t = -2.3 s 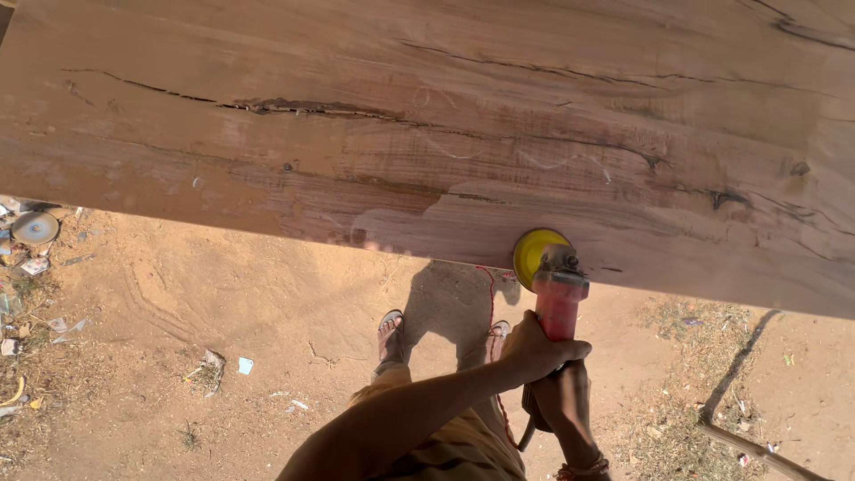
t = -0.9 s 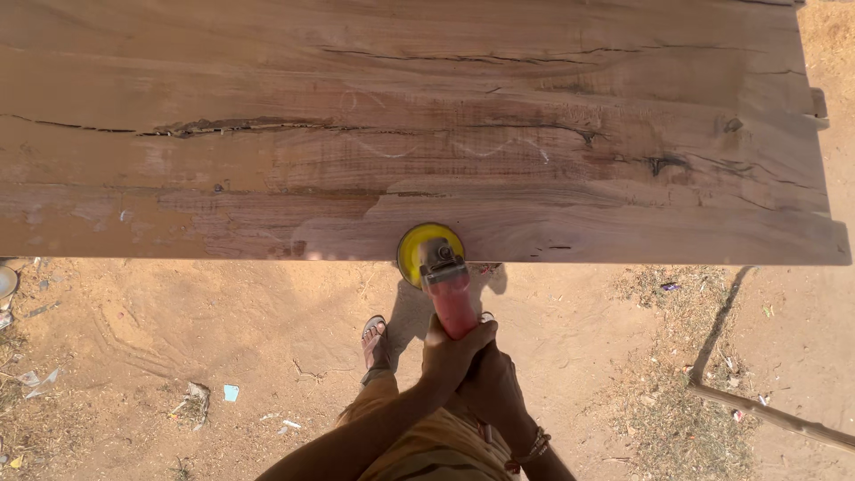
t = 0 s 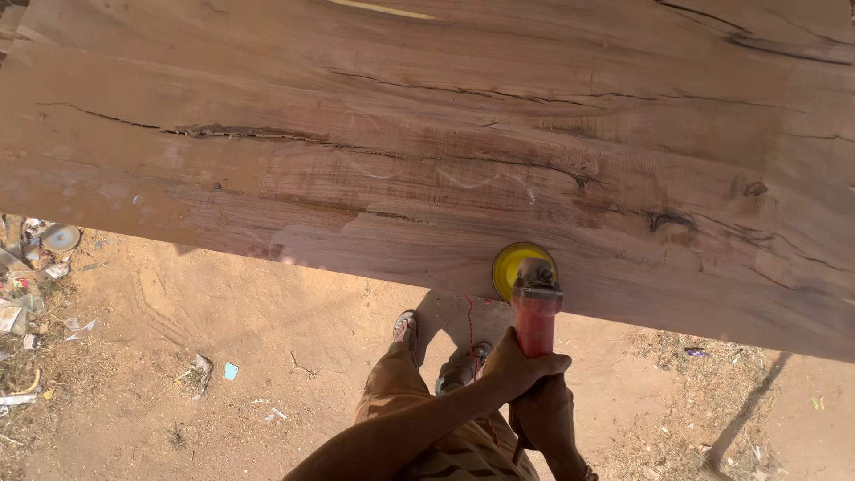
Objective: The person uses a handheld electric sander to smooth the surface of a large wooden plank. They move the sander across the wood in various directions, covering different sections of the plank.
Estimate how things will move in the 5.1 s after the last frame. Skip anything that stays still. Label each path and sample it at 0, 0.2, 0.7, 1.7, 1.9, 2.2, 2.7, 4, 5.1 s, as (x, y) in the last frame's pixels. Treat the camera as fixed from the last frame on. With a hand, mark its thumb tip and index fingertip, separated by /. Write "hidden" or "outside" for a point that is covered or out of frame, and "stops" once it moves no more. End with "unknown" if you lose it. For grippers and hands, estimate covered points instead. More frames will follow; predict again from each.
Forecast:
red electric sander with yellow disc: (536, 310) (391, 271) (463, 260) (495, 283) (493, 273) (596, 303) (699, 321) (778, 321) (500, 211)
left hand: (562, 363)/(529, 341) (440, 293)/(435, 295) (497, 291)/(482, 289) (538, 325)/(511, 317) (536, 311)/(515, 303) (632, 350)/(591, 337) (753, 371)/(699, 356) (817, 377)/(764, 358) (533, 238)/(511, 240)
right hand: (513, 383)/(536, 365) (419, 338)/(434, 310) (461, 334)/(482, 312) (497, 357)/(517, 343) (495, 348)/(516, 333) (575, 366)/(602, 360) (680, 387)/(697, 384) (726, 374)/(740, 377) (493, 279)/(515, 264)

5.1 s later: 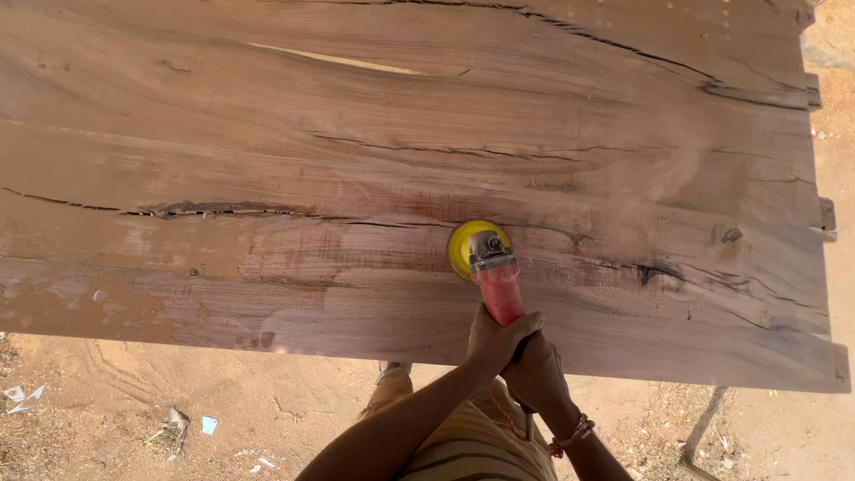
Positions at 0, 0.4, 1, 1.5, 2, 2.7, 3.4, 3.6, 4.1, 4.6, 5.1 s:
red electric sander with yellow disc: (497, 281) (593, 302) (722, 321) (641, 312) (405, 294) (596, 317) (515, 306) (403, 312) (610, 331) (742, 353) (487, 274)
left hand: (535, 316)/(509, 310) (633, 348)/(592, 337) (766, 368)/(714, 352) (681, 364)/(633, 345) (455, 315)/(443, 318) (636, 367)/(590, 351) (566, 344)/(525, 334) (468, 324)/(454, 329) (654, 379)/(608, 363) (773, 406)/(726, 385) (542, 291)/(527, 297)
right hand: (494, 353)/(514, 334) (577, 369)/(597, 357) (693, 378)/(706, 375) (619, 380)/(632, 374) (434, 361)/(445, 334) (581, 388)/(600, 374) (516, 377)/(530, 353) (444, 376)/(454, 349) (593, 399)/(612, 385) (689, 399)/(696, 401) (514, 336)/(524, 310)

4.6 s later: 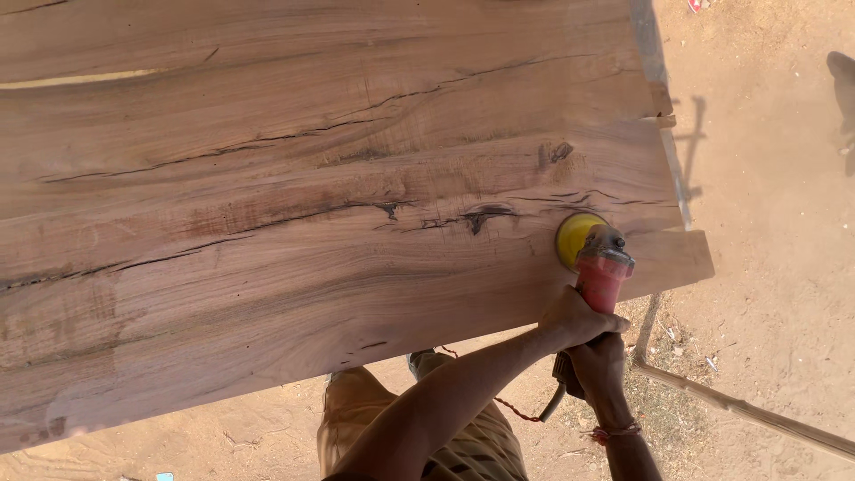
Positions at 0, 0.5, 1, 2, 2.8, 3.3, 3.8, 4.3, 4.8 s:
red electric sander with yellow disc: (600, 275) (295, 278) (379, 237) (611, 221) (263, 212) (432, 182) (529, 168) (560, 173) (346, 210)
left hand: (624, 326)/(590, 312) (350, 282)/(346, 289) (412, 264)/(393, 264) (638, 271)/(602, 262) (310, 225)/(307, 232) (468, 211)/(451, 215) (567, 205)/(542, 208) (582, 219)/(550, 214) (392, 223)/(381, 230)
right hand: (561, 335)/(572, 334) (347, 334)/(356, 302) (389, 311)/(409, 286) (577, 285)/(585, 286) (301, 283)/(317, 244) (435, 259)/(454, 238) (519, 246)/(539, 231) (523, 244)/(533, 234) (376, 276)/(390, 250)

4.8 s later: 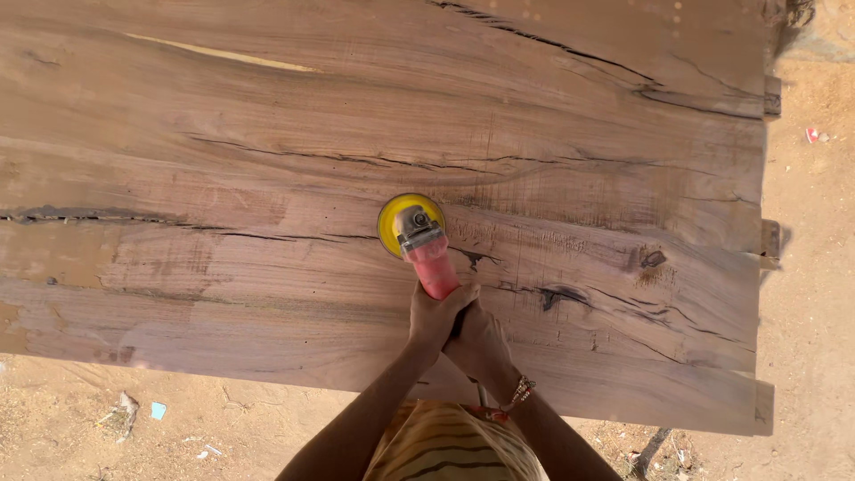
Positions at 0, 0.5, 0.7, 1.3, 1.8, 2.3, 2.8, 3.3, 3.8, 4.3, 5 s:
red electric sander with yellow disc: (430, 258) (595, 289) (637, 295) (592, 293) (430, 225) (536, 250) (619, 267) (690, 286) (564, 259) (451, 218) (635, 246)
left hand: (473, 289)/(456, 287) (631, 339)/(595, 323) (677, 346)/(641, 334) (631, 343)/(586, 318) (471, 254)/(460, 258) (577, 289)/(552, 286) (661, 311)/(633, 305) (723, 343)/(682, 329) (604, 300)/(567, 294) (491, 245)/(479, 251) (675, 288)/(644, 284)
right hand: (437, 330)/(456, 308) (573, 357)/(589, 357) (611, 363)/(629, 360) (570, 364)/(587, 350) (440, 301)/(456, 269) (527, 324)/(550, 306) (598, 338)/(618, 332) (645, 349)/(664, 343) (537, 331)/(550, 311) (455, 295)/(462, 279) (607, 316)/(616, 309)

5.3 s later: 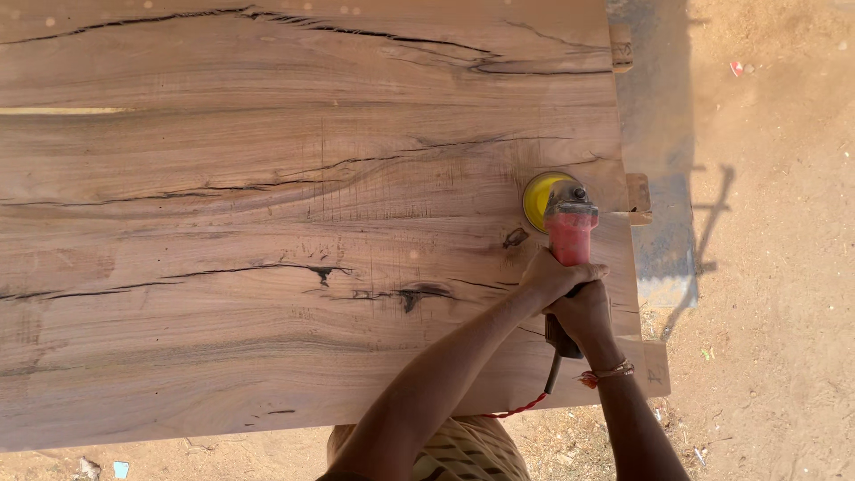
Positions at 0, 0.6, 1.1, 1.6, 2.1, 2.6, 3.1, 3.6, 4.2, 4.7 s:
red electric sander with yellow disc: (569, 227) (284, 258) (412, 255) (496, 252) (582, 250) (281, 280) (443, 260) (403, 278) (437, 278) (494, 275)
left hand: (601, 274)/(577, 272) (335, 268)/(338, 267) (443, 287)/(435, 287) (530, 290)/(514, 293) (606, 301)/(582, 296) (330, 289)/(336, 293) (469, 294)/(461, 294) (430, 312)/(417, 305) (463, 313)/(456, 315) (516, 322)/(502, 317)
right hand: (540, 299)/(552, 293) (329, 323)/(328, 269) (409, 333)/(427, 297) (485, 330)/(499, 317) (536, 319)/(557, 304) (321, 348)/(326, 288) (435, 340)/(465, 291) (392, 357)/(419, 309) (425, 355)/(454, 312) (467, 352)/(495, 327)

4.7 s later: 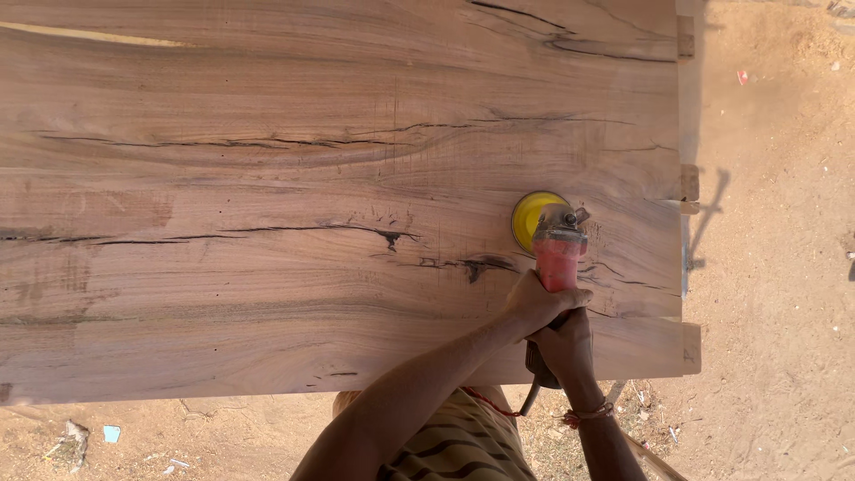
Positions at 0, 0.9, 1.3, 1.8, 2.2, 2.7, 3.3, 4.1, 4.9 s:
red electric sander with yellow disc: (557, 254) (503, 276) (559, 291) (385, 313) (580, 332) (495, 359) (656, 365) (648, 349) (678, 339)
left hand: (586, 299)/(562, 295) (540, 316)/(513, 303) (578, 346)/(541, 320) (444, 329)/(434, 326) (624, 381)/(585, 357) (555, 389)/(535, 381) (700, 421)/(659, 392) (685, 406)/(643, 380) (703, 394)/(660, 368)
right hand: (524, 327)/(549, 304) (489, 345)/(505, 318) (513, 356)/(524, 343) (424, 377)/(428, 341) (563, 399)/(579, 380) (523, 424)/(530, 400) (629, 425)/(642, 412) (613, 414)/(628, 401) (623, 391)/(636, 384)

